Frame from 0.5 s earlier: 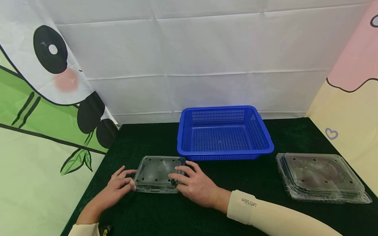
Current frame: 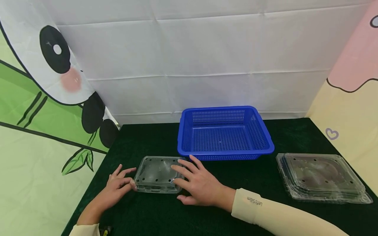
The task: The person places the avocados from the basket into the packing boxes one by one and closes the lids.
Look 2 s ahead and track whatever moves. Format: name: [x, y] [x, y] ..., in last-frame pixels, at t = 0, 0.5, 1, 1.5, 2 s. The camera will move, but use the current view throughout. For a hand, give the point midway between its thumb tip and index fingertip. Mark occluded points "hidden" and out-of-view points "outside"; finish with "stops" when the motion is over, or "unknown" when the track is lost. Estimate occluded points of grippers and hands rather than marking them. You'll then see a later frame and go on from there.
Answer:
left hand: [130, 186] [130, 187] [130, 174] [152, 159] [175, 156]
right hand: [171, 189] [178, 169] [183, 163] [188, 160] [197, 154]

